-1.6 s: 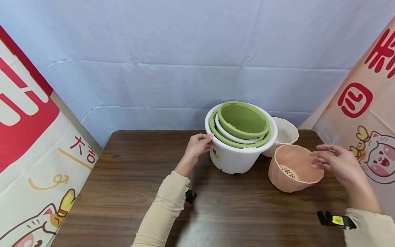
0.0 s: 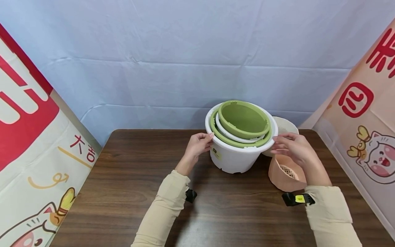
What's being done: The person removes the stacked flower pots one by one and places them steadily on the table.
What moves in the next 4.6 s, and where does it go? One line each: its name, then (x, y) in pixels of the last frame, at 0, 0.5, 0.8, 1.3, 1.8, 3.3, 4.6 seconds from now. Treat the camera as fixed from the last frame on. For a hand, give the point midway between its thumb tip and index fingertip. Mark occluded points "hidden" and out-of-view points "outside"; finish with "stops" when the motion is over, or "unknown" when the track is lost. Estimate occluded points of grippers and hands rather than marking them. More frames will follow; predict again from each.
left hand: (218, 136) (218, 136) (217, 136) (217, 136) (217, 135) (216, 122) (226, 119)

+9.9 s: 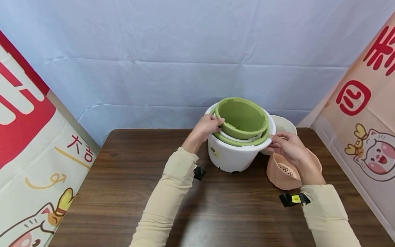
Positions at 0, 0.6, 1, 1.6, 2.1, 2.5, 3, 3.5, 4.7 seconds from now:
small green flower pot: (242, 118) (242, 117) (243, 117) (243, 116) (244, 113) (244, 109) (244, 104) (237, 97) (197, 91)
left hand: (225, 122) (225, 121) (226, 121) (226, 118) (226, 115) (223, 111) (221, 108) (211, 105) (173, 102)

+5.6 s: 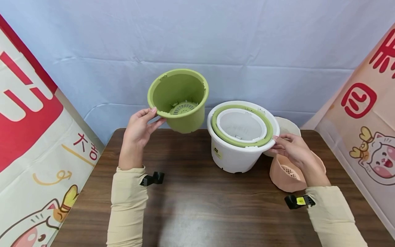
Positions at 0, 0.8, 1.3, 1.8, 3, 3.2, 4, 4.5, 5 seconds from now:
small green flower pot: (180, 101) (180, 123) (184, 130) hidden (190, 131) stops
left hand: (162, 111) (167, 128) (174, 134) unknown

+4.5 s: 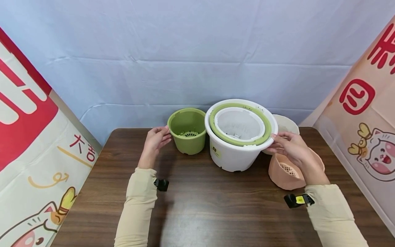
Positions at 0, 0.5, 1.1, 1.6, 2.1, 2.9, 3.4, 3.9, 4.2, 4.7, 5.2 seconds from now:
left hand: (173, 127) (179, 123) (189, 122) (200, 117) (210, 116) (218, 116) (221, 118) (221, 117) (222, 117) (225, 119) (225, 120)

